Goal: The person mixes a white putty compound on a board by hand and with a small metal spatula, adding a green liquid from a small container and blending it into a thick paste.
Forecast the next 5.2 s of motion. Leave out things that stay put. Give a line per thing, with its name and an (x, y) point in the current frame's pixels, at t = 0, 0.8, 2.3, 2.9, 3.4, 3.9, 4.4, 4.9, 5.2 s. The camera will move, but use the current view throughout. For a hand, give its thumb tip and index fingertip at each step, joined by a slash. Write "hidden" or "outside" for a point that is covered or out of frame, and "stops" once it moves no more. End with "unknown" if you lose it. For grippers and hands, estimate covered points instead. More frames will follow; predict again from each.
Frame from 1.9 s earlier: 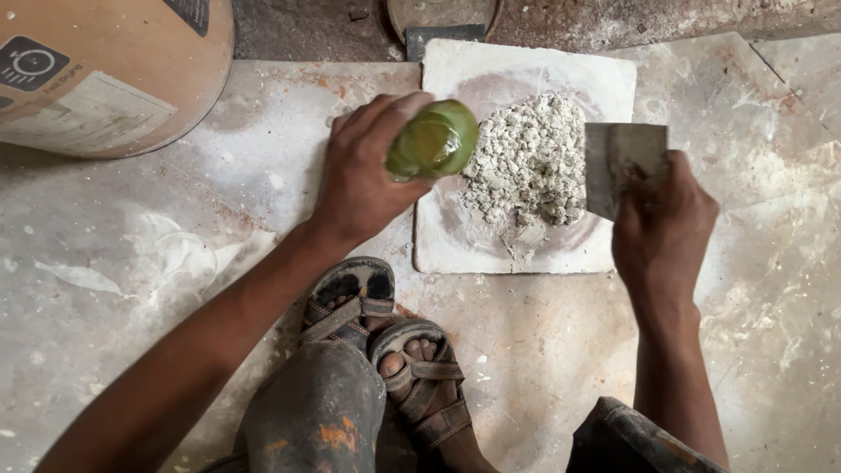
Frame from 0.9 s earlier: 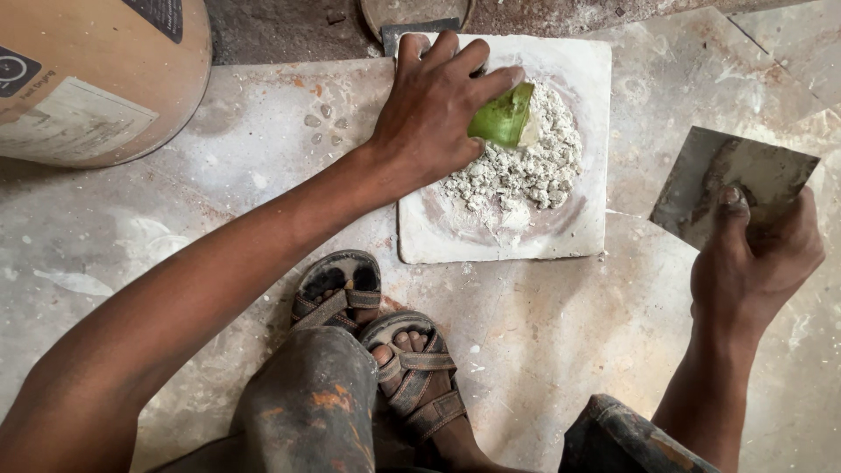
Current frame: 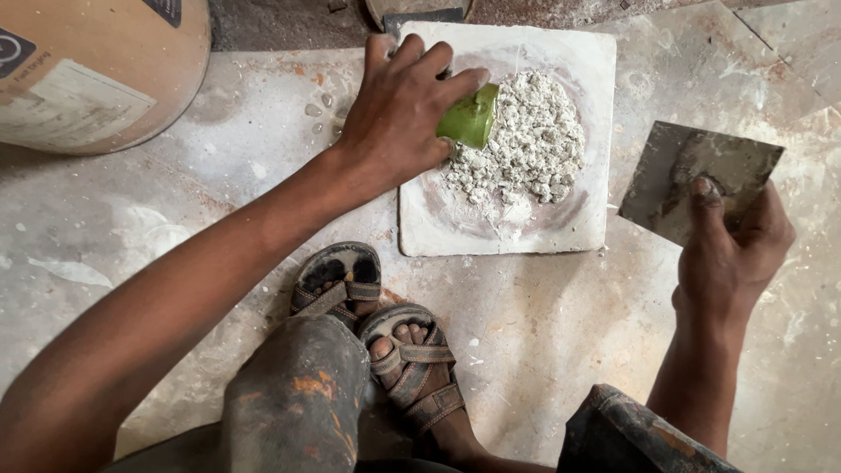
green plastic cup: (469, 116) (399, 54) (300, 78) stops
flat metal putty spatula: (699, 187) (575, 161) (624, 185) (581, 224) (575, 203) (549, 207) (550, 238) (580, 216) (555, 246)
left hand: (443, 141)/(476, 74) (418, 97)/(392, 9) (446, 228)/(451, 204) (459, 257)/(459, 190) (459, 256)/(464, 191) stops
right hand: (699, 185)/(700, 182) (589, 168)/(578, 156) (639, 181)/(628, 185) (581, 224)/(576, 227) (581, 194)/(586, 199) (570, 213)/(542, 197) (571, 238)/(545, 226) (588, 224)/(573, 209) (569, 274)/(547, 251)

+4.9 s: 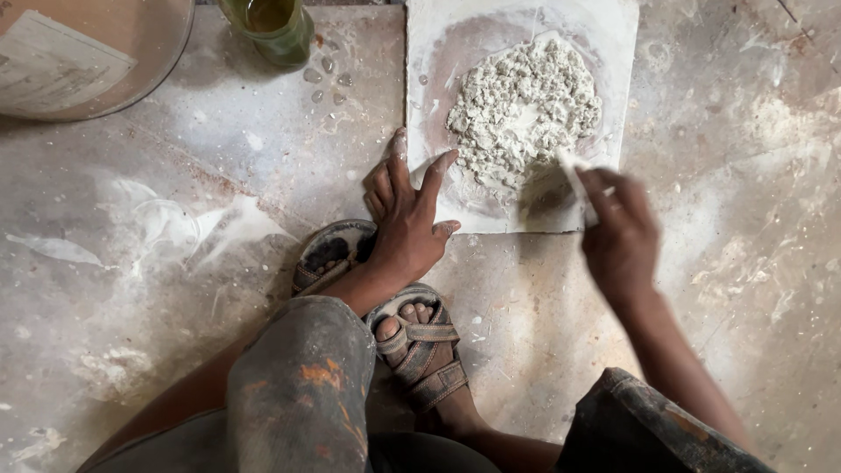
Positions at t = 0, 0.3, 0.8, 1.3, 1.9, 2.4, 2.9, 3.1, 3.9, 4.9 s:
flat metal putty spatula: (576, 184) (549, 215) (653, 109) (598, 183) (555, 187) (590, 152) (536, 194) (532, 184) (523, 210) (591, 176)
right hand: (584, 192)/(569, 176) (563, 244)/(540, 221) (676, 120)/(652, 101) (597, 178)/(591, 189) (557, 179)/(551, 181) (596, 180)/(581, 165) (571, 179)/(543, 186) (562, 175)/(531, 174) (538, 215)/(517, 194) (586, 183)/(578, 188)

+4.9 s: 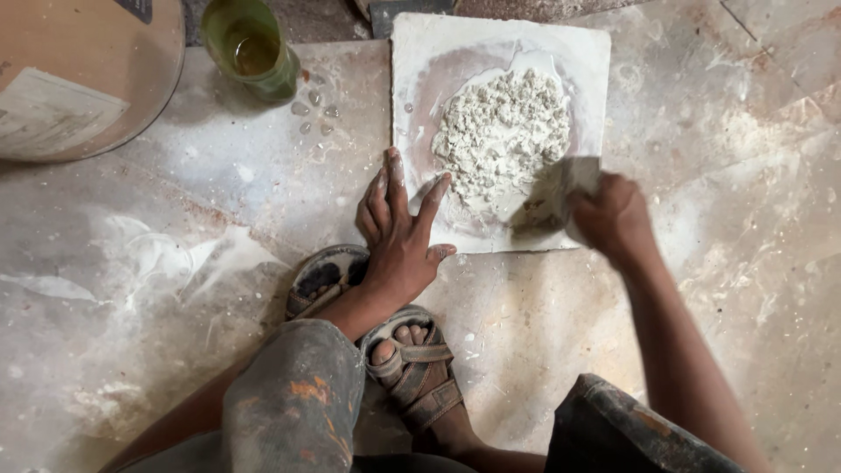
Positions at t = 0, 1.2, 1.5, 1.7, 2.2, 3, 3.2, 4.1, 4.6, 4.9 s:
flat metal putty spatula: (581, 194) (526, 209) (526, 154) (528, 179) (532, 152) (544, 145) (575, 62) (537, 136) (524, 183) (508, 166)
left hand: (450, 248)/(448, 175) (446, 247)/(441, 169) (446, 245)/(438, 167) stops
right hand: (577, 201)/(569, 206) (554, 193)/(521, 199) (566, 148)/(532, 142) (554, 154)/(528, 163) (547, 133)/(525, 143) (565, 124)/(548, 133) (593, 58)/(574, 61) (549, 132)/(542, 130) (569, 167)/(534, 166) (553, 157)/(513, 155)

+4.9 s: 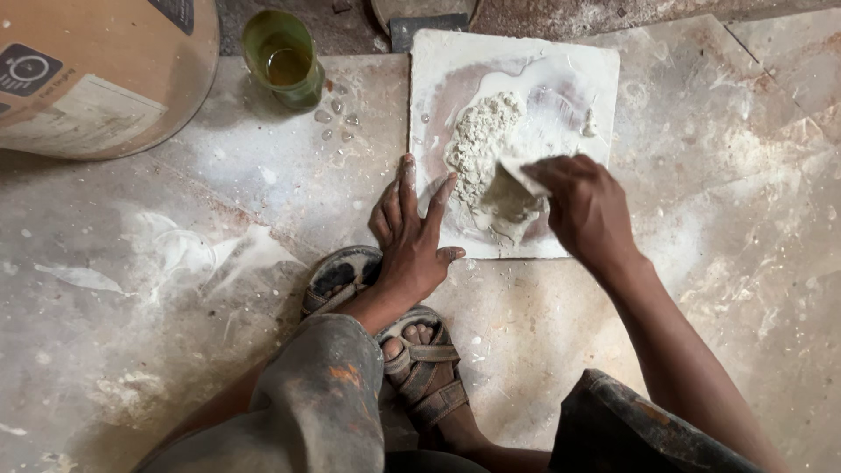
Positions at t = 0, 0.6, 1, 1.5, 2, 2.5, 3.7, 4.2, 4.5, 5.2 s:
flat metal putty spatula: (520, 181) (578, 212) (551, 248) (555, 253) (611, 86) (595, 220) (554, 211) (601, 143) (599, 196) (523, 220)
left hand: (459, 251)/(453, 175) (458, 251)/(452, 174) (455, 248)/(453, 175) (453, 245)/(452, 172) (455, 246)/(448, 171) (455, 246)/(448, 167) (455, 241)/(448, 167) (454, 242)/(444, 169) (449, 231)/(431, 165) (440, 240)/(441, 174)
right hand: (563, 173)/(525, 171) (599, 213)/(579, 199) (563, 275)/(547, 247) (603, 249)/(571, 257) (631, 95)/(625, 92) (595, 226)/(591, 237) (577, 220)/(555, 200) (617, 156)/(595, 153) (606, 189)/(600, 196) (525, 217)/(522, 218)

